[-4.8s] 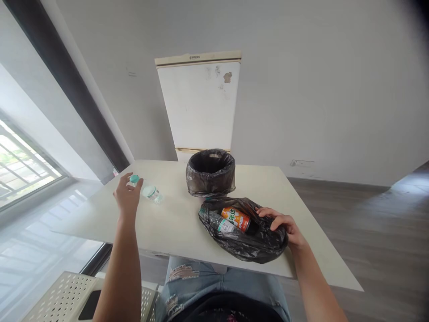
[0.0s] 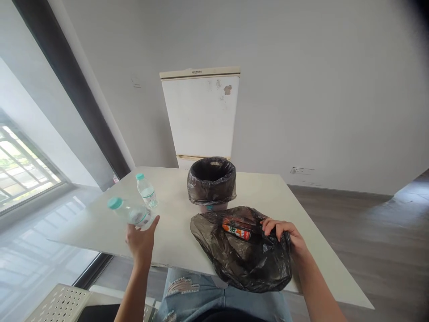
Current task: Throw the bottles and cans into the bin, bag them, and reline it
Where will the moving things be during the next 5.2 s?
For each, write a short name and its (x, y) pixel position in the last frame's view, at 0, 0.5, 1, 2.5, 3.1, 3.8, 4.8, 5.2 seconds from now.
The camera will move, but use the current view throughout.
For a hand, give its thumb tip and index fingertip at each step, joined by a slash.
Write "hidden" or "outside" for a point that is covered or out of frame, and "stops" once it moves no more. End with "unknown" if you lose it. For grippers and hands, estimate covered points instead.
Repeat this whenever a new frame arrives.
orange soda can: (237, 230) (237, 230) (237, 230) (238, 236) (169, 204) (170, 193) (172, 196) (174, 196)
left hand: (159, 215)/(143, 217) (151, 216)/(133, 217) (147, 213)/(125, 213) (244, 249)/(224, 215) (178, 210)/(167, 195) (175, 197)/(169, 185) (179, 199)/(163, 190) (210, 212)/(211, 214)

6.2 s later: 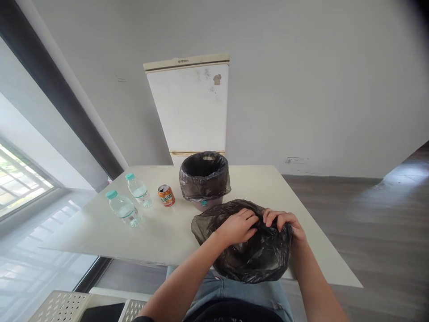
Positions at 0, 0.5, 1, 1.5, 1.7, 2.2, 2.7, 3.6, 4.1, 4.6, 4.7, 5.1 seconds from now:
black plastic bag: (247, 246) (247, 242) (249, 251) (242, 244) (241, 244) (242, 244) (242, 245) (241, 245) (247, 249) (231, 256) (231, 256) (234, 255)
orange soda can: hidden (252, 218) (249, 224) (182, 204) (170, 207) (152, 210) (154, 214) stops
left hand: (256, 230)/(257, 224) (246, 222)/(250, 214) (252, 240)/(253, 211) (185, 209)/(174, 188) (172, 213)/(162, 193) (155, 212)/(142, 200) (159, 210)/(150, 201) (165, 209)/(152, 200) (193, 232)/(198, 224) (174, 225)/(177, 220) (175, 224)/(177, 219) (211, 256)/(207, 249)
right hand: (285, 225)/(282, 234) (284, 224)/(280, 233) (275, 214)/(275, 223) (273, 214)/(274, 224) (272, 215)/(274, 224) (270, 216)/(273, 225) (269, 215)/(273, 224) (272, 216)/(272, 222) (294, 246)/(280, 222) (281, 238)/(276, 227) (266, 229)/(265, 223) (263, 220)/(260, 227)

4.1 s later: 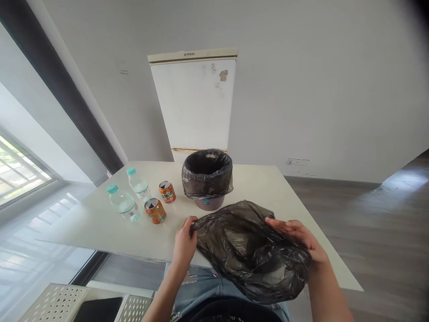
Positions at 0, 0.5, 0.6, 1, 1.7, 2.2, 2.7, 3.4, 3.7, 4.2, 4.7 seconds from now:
black plastic bag: (249, 249) (232, 255) (232, 255) (236, 254) (245, 251) (239, 260) (243, 260) (249, 261) (258, 203) (225, 227) (194, 250)
left hand: (194, 230)/(200, 222) (175, 222)/(178, 217) (176, 221)/(178, 216) (213, 255)/(209, 248) (232, 249)/(220, 246) (190, 224)/(190, 220) (199, 230)/(207, 227) (227, 238)/(236, 236) (196, 231)/(204, 228) (223, 248)/(206, 211) (226, 237)/(234, 241)
right hand: (299, 248)/(284, 224) (284, 239)/(279, 228) (268, 230)/(267, 223) (266, 221)/(263, 227) (275, 225)/(274, 214) (287, 227)/(287, 227) unknown

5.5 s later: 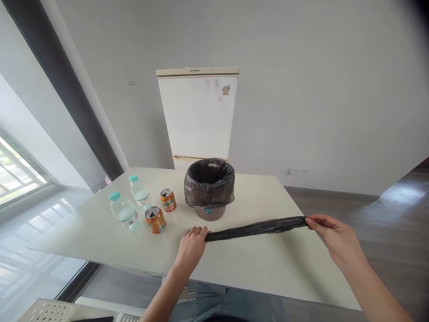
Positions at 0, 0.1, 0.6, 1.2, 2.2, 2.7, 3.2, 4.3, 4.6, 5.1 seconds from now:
black plastic bag: (253, 230) (251, 231) (244, 242) (245, 243) (248, 242) (258, 243) (251, 243) (242, 241) (242, 249) (244, 252)
left hand: (201, 238)/(206, 236) (195, 237)/(201, 235) (215, 245)/(222, 231) (236, 257)/(237, 233) (214, 245)/(216, 230) (214, 248)/(218, 231) (215, 251)/(219, 237) (218, 257)/(226, 246) (220, 266)/(231, 257) (221, 269)/(229, 260)
right hand: (306, 219)/(309, 218) (303, 222)/(305, 221) (284, 234)/(279, 226) (254, 253)/(250, 232) (291, 243)/(294, 241) (301, 233)/(293, 225) (283, 227)/(283, 214) (268, 236)/(272, 245) (268, 235)/(269, 241) (262, 239)/(264, 237)

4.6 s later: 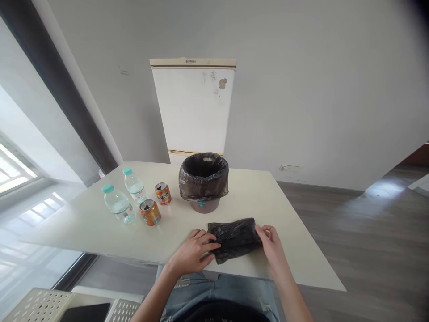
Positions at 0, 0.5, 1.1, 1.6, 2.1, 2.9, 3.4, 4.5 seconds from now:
black plastic bag: (233, 239) (235, 241) (233, 237) (218, 240) (218, 240) (219, 246) (217, 247) (228, 238)
left hand: (212, 254)/(222, 246) (213, 256)/(221, 248) (214, 257)/(221, 248) (214, 256)/(214, 252) (216, 264)/(221, 244) (209, 236)/(212, 232) (215, 253)/(219, 239) (193, 235)/(196, 228)
right hand: (257, 226)/(259, 231) (252, 229)/(254, 228) (242, 230)/(245, 224) (225, 252)/(213, 227) (217, 261)/(215, 229) (232, 246)/(221, 234) (219, 256)/(214, 233) (237, 246)/(229, 231)

